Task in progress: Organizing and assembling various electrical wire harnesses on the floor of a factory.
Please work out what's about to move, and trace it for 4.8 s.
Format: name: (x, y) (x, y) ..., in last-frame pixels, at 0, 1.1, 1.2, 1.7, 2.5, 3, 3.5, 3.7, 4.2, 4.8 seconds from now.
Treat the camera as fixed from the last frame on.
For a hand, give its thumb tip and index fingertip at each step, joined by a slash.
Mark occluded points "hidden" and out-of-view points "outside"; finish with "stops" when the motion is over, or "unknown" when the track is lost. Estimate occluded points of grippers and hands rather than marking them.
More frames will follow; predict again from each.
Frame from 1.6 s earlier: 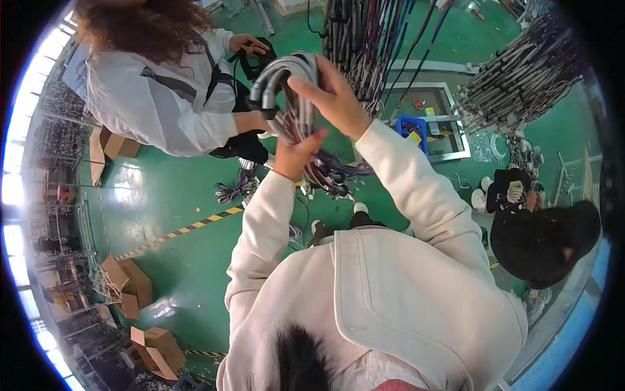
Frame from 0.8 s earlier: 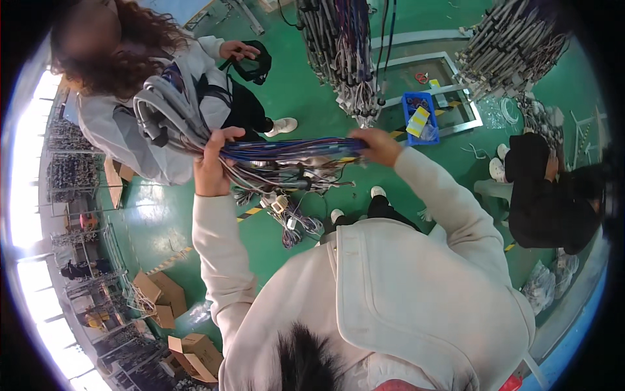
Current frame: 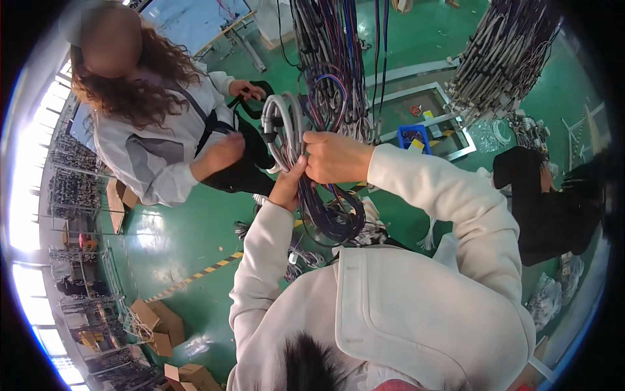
gray and purple wire harness bundle: (308, 161) (299, 182) (301, 182) (312, 184) (299, 214) (323, 212) (322, 228) (336, 215) (357, 204) (355, 200)
left hand: (300, 156)/(309, 157) (292, 164)/(306, 167) (295, 170)/(309, 174) (305, 182)/(320, 187) (307, 208)/(308, 210) (332, 228)/(317, 215) (339, 239)/(337, 242) (351, 229)/(349, 230) (363, 214)/(360, 214) (365, 216)/(361, 216)
right hand: (316, 169)/(327, 169) (317, 200)/(321, 198) (314, 203)/(317, 201) (326, 217)/(327, 214) (324, 216)/(317, 189) (342, 252)/(331, 239) (329, 255)/(324, 237) (348, 245)/(350, 224) (429, 228)/(429, 229) (433, 225)/(434, 227)

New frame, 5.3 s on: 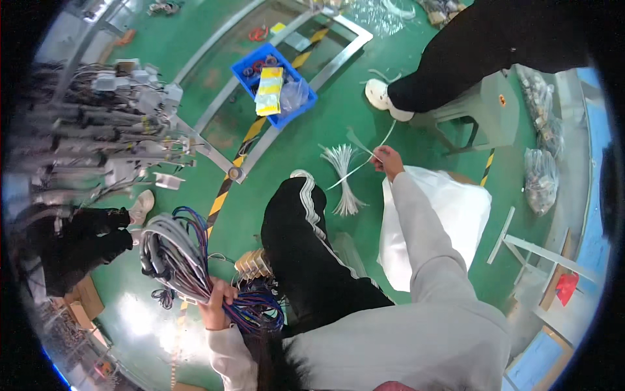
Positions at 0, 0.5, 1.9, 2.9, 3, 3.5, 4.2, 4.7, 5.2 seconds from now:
gray and purple wire harness bundle: (200, 279) (207, 307) (287, 314) (307, 260) (307, 259) (300, 279) (294, 272) (291, 264) (291, 259)
single white tie: (369, 160) (374, 154) (243, 300) (263, 270) (264, 270) (290, 282) (281, 276) (269, 265) (269, 257)
left hand: (221, 283)/(217, 284) (222, 306)/(220, 309) (310, 326)/(294, 315) (319, 280)/(309, 273) (320, 280)/(310, 273) (316, 276)/(308, 274) (309, 273)/(299, 268) (306, 282)/(289, 275) (306, 282)/(288, 275)
right hand: (372, 154)/(374, 156) (383, 164)/(387, 156) (314, 314)/(311, 311) (336, 308)/(322, 294) (335, 307)/(322, 294) (310, 305)/(303, 303) (310, 298)/(306, 295) (330, 270)/(321, 266) (329, 260)/(320, 260)

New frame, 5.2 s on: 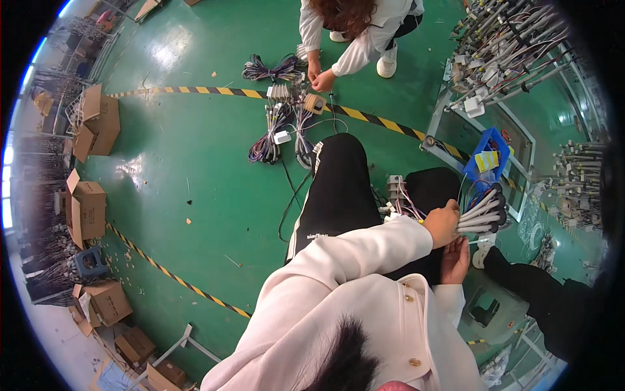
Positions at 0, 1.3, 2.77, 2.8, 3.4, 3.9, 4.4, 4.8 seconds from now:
gray and purple wire harness bundle: (467, 218) (463, 215) (437, 229) (437, 228) (449, 220) (453, 219) (450, 226) (454, 228)
single white tie: (459, 200) (448, 192) (448, 202) (449, 203) (455, 214) (449, 215) (448, 221) (449, 229)
left hand: (456, 234)/(453, 219) (448, 229)/(449, 216) (447, 211)/(448, 194) (446, 211)/(449, 199) (451, 218)/(452, 222) (451, 228)/(452, 224) (448, 233)/(450, 233) (446, 232)/(450, 231)
right hand: (468, 244)/(463, 237) (456, 241)/(460, 236) (458, 223)/(457, 218) (458, 223)/(457, 218) (460, 225)/(457, 215) (457, 221)/(454, 211) (452, 243)/(453, 242) (452, 234)/(457, 221)

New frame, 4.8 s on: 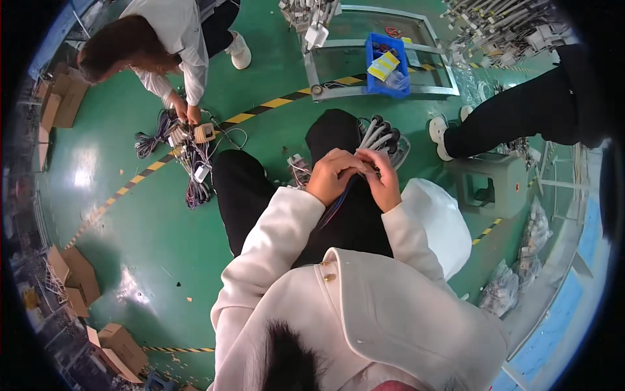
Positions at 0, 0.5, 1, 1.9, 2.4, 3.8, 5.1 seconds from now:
gray and purple wire harness bundle: (363, 161) (357, 165) (354, 168) (350, 171) (354, 168) (346, 171) (359, 163)
single white tie: (359, 166) (367, 188) (354, 181) (339, 157) (358, 174) (362, 176) (357, 173)
left hand: (357, 171)/(360, 168) (357, 174)/(363, 167) (355, 171)/(352, 167) (334, 149)/(338, 158) (356, 165)/(352, 166) (356, 172)/(363, 167) (348, 175)/(349, 171)
right hand: (367, 167)/(362, 153) (364, 170)/(359, 156) (372, 167)/(366, 157) (367, 182)/(369, 184) (362, 178)/(371, 178) (371, 185)/(373, 185) (363, 175)/(362, 167)

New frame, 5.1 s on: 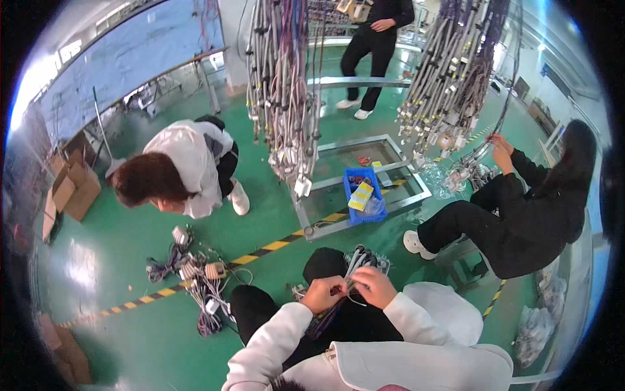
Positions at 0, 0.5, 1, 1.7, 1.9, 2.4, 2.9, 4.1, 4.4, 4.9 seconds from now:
gray and purple wire harness bundle: (350, 283) (345, 281) (346, 285) (343, 291) (342, 291) (327, 289) (290, 281) (275, 348) stops
left hand: (343, 294)/(343, 291) (342, 288)/(345, 285) (339, 288)/(339, 285) (327, 293)/(325, 291) (328, 292)/(327, 290) (270, 319)/(276, 318) (298, 280)/(300, 263) (283, 368)/(264, 343) (283, 368)/(266, 343) (284, 366)/(259, 345)
right hand: (355, 291)/(353, 285) (347, 291)/(348, 286) (348, 291)/(349, 286) (354, 296)/(355, 292) (355, 294)/(356, 289) (338, 293)/(334, 281) (310, 304)/(301, 278) (293, 300)/(286, 294) (288, 302)/(287, 298) (292, 303)/(288, 299)

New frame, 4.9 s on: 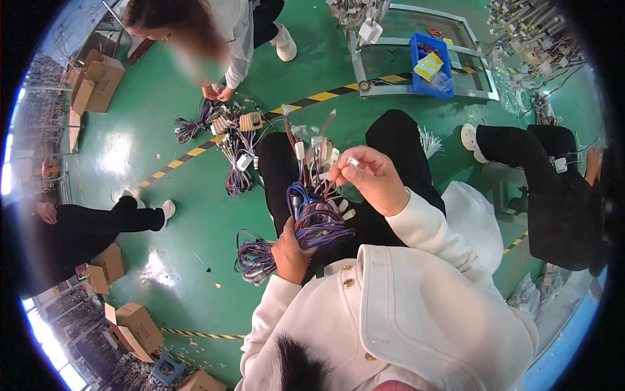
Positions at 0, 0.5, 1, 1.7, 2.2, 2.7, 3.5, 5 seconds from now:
right hand: (348, 171)/(342, 165) (356, 171)/(345, 154) (356, 152)/(342, 150) (357, 155)/(339, 155) (356, 157)/(336, 161) (352, 168)/(333, 146) (352, 173)/(340, 135) (375, 128)/(344, 122)

